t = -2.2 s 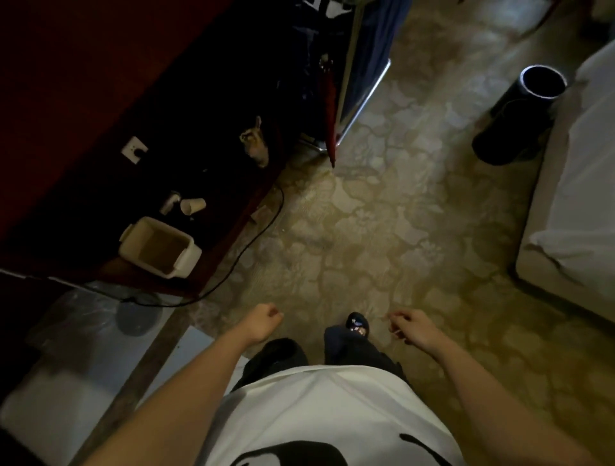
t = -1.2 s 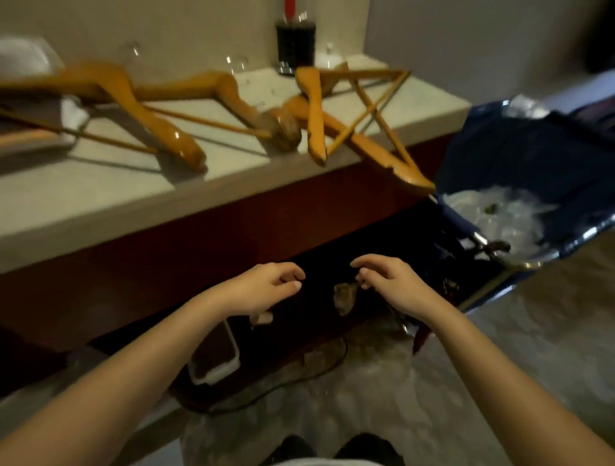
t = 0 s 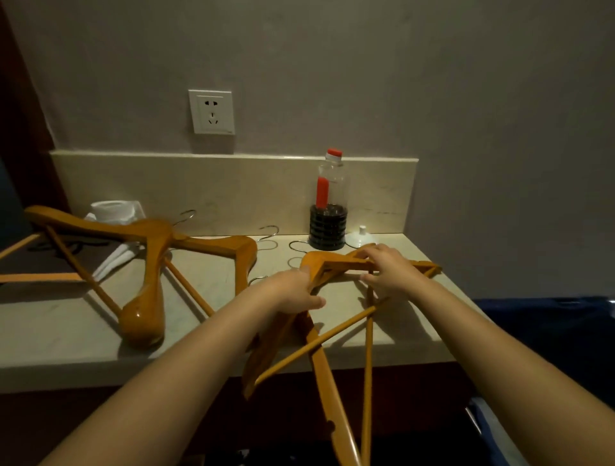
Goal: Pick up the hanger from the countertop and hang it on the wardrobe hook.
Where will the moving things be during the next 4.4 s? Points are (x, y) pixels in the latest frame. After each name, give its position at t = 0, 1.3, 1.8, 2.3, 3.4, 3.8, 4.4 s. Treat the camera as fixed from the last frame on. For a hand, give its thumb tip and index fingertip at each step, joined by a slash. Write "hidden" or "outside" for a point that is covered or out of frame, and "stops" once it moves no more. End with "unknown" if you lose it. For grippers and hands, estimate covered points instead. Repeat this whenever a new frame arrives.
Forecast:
slim wooden hanger: (322, 266) (303, 187) (180, 171) (89, 236) outside hidden hidden
slim wooden hanger: (309, 327) (309, 327) (309, 327) (287, 300) (392, 229) (208, 331) hidden
left hand: (325, 299)/(313, 278) (312, 246)/(315, 236) (191, 246)/(200, 236) (78, 334)/(106, 306) outside/(105, 371) unknown
right hand: (357, 275)/(352, 251) (348, 197)/(342, 175) (302, 257)/(307, 225) (287, 320)/(304, 307) (392, 278)/(380, 282) (244, 409)/(225, 423) unknown

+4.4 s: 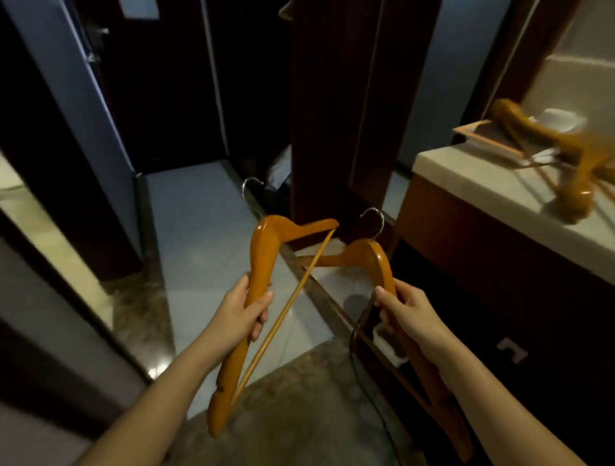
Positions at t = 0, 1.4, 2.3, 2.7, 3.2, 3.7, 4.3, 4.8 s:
slim wooden hanger: (269, 240) (220, 308) (179, 230) (199, 196) (181, 184) (192, 153) (218, 128) (242, 106)
slim wooden hanger: (369, 258) (312, 284) (248, 215) (260, 193) (230, 162) (239, 156) (256, 138) (270, 106)
left hand: (272, 290)/(276, 284) (224, 324)/(222, 324) (178, 237)/(176, 240) (199, 200)/(197, 202) (182, 186)/(179, 191) (188, 154)/(188, 157) (212, 130)/(211, 131) (239, 104)/(242, 106)
right hand: (374, 286)/(372, 300) (313, 286)/(316, 292) (254, 214)/(253, 218) (260, 191)/(263, 196) (235, 159)/(234, 163) (240, 155)/(240, 157) (255, 136)/(256, 139) (267, 106)/(269, 107)

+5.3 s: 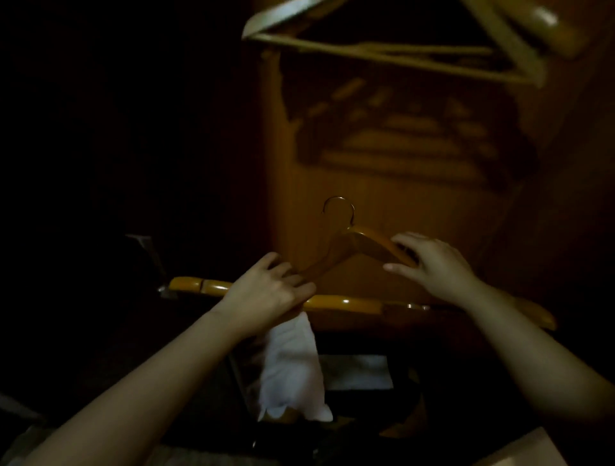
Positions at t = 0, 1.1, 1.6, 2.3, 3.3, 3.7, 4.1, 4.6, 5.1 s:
slim wooden hanger: (322, 304) outside outside (397, 2) (357, 303) (349, 363) (372, 364) (404, 306) (396, 240)
slim wooden hanger: (359, 242) outside outside outside stops
left hand: (297, 313)/(305, 295) outside outside (370, 16)/outside (269, 385)/(264, 387) (274, 444)/(266, 439) outside/(302, 443) (334, 362)/(332, 305) (360, 274)/(375, 223)
right hand: (382, 264)/(381, 246) outside outside outside (374, 335)/(377, 285) (338, 383)/(368, 359) (346, 376)/(378, 363) (406, 334)/(412, 304) (438, 275)/(419, 240)

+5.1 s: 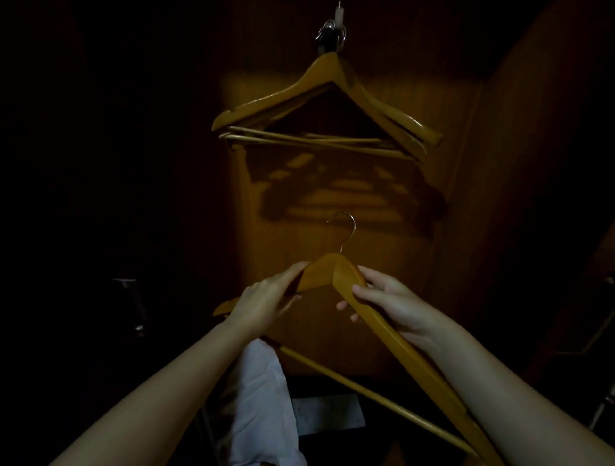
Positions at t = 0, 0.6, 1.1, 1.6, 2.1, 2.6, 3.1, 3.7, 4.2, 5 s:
slim wooden hanger: (334, 271) (350, 154) (349, 67) (323, 81) (324, 84) (331, 91) (331, 91) hidden hidden hidden
left hand: (303, 295)/(311, 257) (317, 165)/(325, 115) (322, 72)/(329, 28) (301, 93)/(303, 61) (311, 112)/(298, 73) (344, 190)/(345, 162) (322, 336)/(328, 326) outside outside outside
right hand: (349, 288)/(338, 266) (367, 176)/(370, 113) (370, 86)/(376, 32) (348, 94)/(347, 53) (348, 112)/(353, 69) (362, 185)/(357, 162) (360, 340)/(357, 329) outside unknown

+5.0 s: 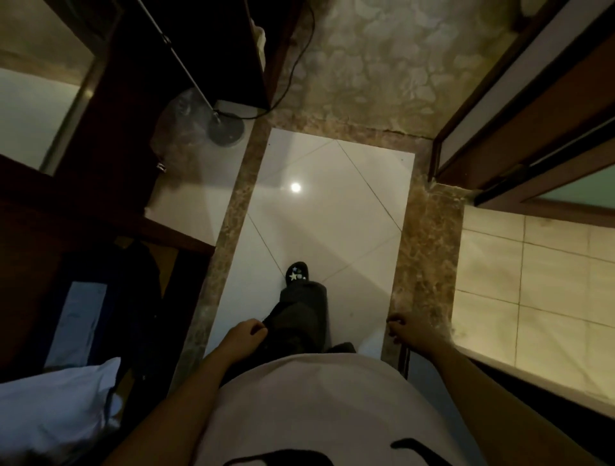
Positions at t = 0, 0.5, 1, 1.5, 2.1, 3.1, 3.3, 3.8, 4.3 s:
left hand: (264, 329)/(262, 332) (235, 196)/(233, 196) (341, 89)/(338, 101) (343, 20)/(343, 25) outside outside outside outside outside
right hand: (392, 324)/(390, 323) (345, 171)/(343, 173) (445, 101)/(439, 110) (440, 17)/(434, 27) outside outside outside outside outside

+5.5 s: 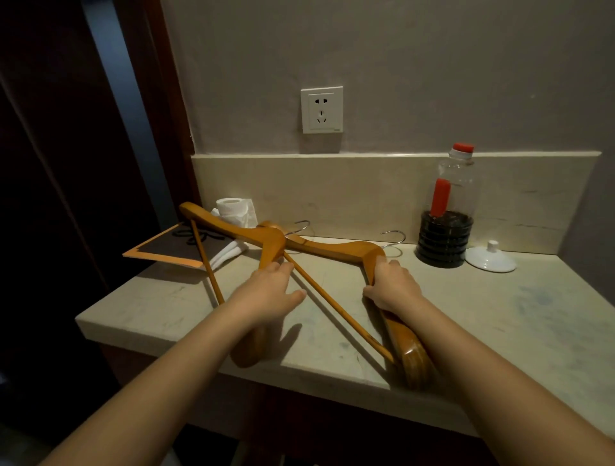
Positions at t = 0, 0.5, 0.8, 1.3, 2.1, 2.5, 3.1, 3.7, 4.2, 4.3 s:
wide-shouldered wooden hanger: (270, 241) (271, 242) (265, 228) (255, 213) (176, 220) outside hidden hidden hidden hidden
wide-shouldered wooden hanger: (369, 256) (369, 256) (369, 255) (374, 235) (312, 221) (129, 294) outside outside outside outside
left hand: (307, 290)/(297, 259) (284, 276)/(270, 263) (278, 265)/(271, 258) (265, 260)/(256, 244) (185, 314)/(185, 314) outside unknown
right hand: (361, 288)/(374, 266) (364, 284)/(379, 257) (361, 285)/(388, 259) (367, 276)/(371, 272) (308, 278)/(308, 302) (55, 432)/(93, 458) outside outside outside outside

